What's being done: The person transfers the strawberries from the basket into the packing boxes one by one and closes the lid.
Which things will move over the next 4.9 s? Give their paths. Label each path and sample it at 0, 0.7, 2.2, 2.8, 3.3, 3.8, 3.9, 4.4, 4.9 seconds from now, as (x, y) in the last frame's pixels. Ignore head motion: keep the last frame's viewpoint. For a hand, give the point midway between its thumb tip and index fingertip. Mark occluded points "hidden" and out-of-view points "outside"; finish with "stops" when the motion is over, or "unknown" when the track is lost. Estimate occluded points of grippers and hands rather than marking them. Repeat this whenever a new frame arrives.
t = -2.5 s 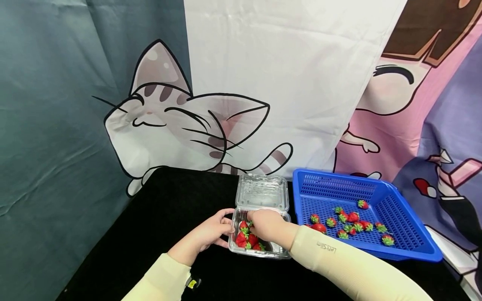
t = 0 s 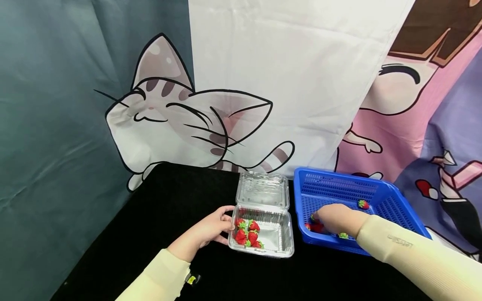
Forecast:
large red strawberry: (317, 227) (317, 227) (300, 207) (273, 238) (270, 242) stops
right hand: (320, 228) (318, 227) (297, 211) (273, 242) (270, 245) (265, 242) (265, 238) (279, 218) (299, 211)

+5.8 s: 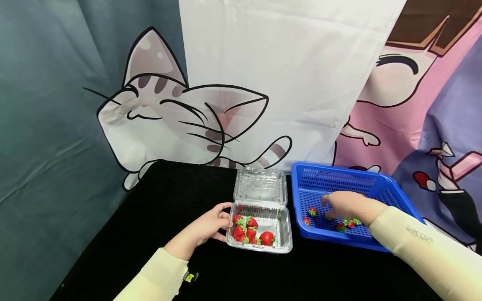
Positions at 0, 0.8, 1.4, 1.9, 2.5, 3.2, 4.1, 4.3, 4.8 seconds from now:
red strawberry: (313, 212) (312, 212) (311, 210) (314, 207) (321, 194) (284, 208) (262, 227) stops
right hand: (325, 215) (316, 215) (314, 214) (317, 213) (316, 201) (281, 213) (264, 230) (263, 231) (258, 226)

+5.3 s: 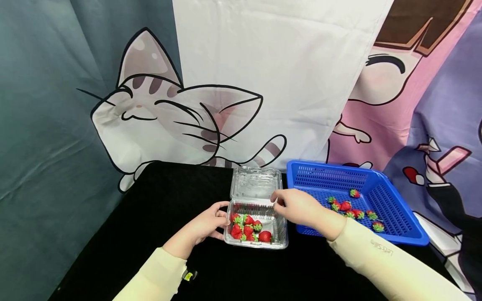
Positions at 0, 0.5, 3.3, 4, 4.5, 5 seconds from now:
small red strawberry: hidden hidden hidden (312, 196) (278, 217) (271, 224)
right hand: (273, 206) (304, 198) (319, 221) (310, 203) (277, 221) (273, 226)

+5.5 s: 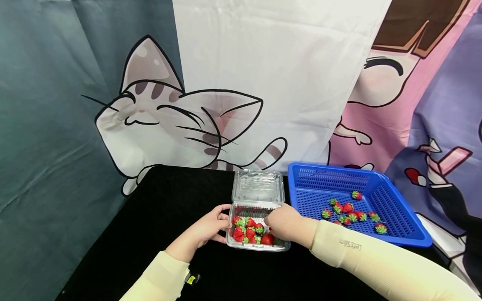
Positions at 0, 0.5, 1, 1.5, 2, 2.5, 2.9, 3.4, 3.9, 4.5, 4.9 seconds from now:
leafy red strawberry: (326, 214) (326, 214) (326, 214) (326, 214) (325, 213) (325, 213) (325, 213) (320, 199) (298, 190) (269, 214) (267, 222)
right hand: (273, 232) (269, 224) (282, 202) (314, 196) (326, 214) (326, 215) (327, 213) (322, 204) (298, 193) (272, 218) (273, 226)

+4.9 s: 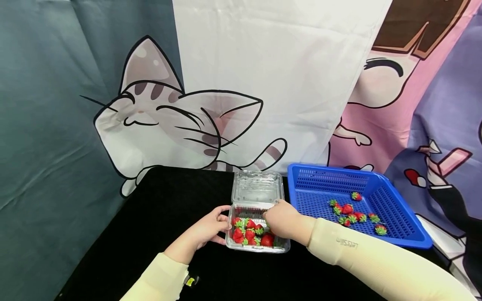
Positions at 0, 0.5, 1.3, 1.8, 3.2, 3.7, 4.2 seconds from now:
small leafy strawberry: (345, 222) (345, 222) (345, 222) (345, 222) (344, 221) (344, 219) (339, 203)
right hand: (274, 227) (275, 225) (282, 202) (315, 197) (348, 226) (345, 224) (332, 210)

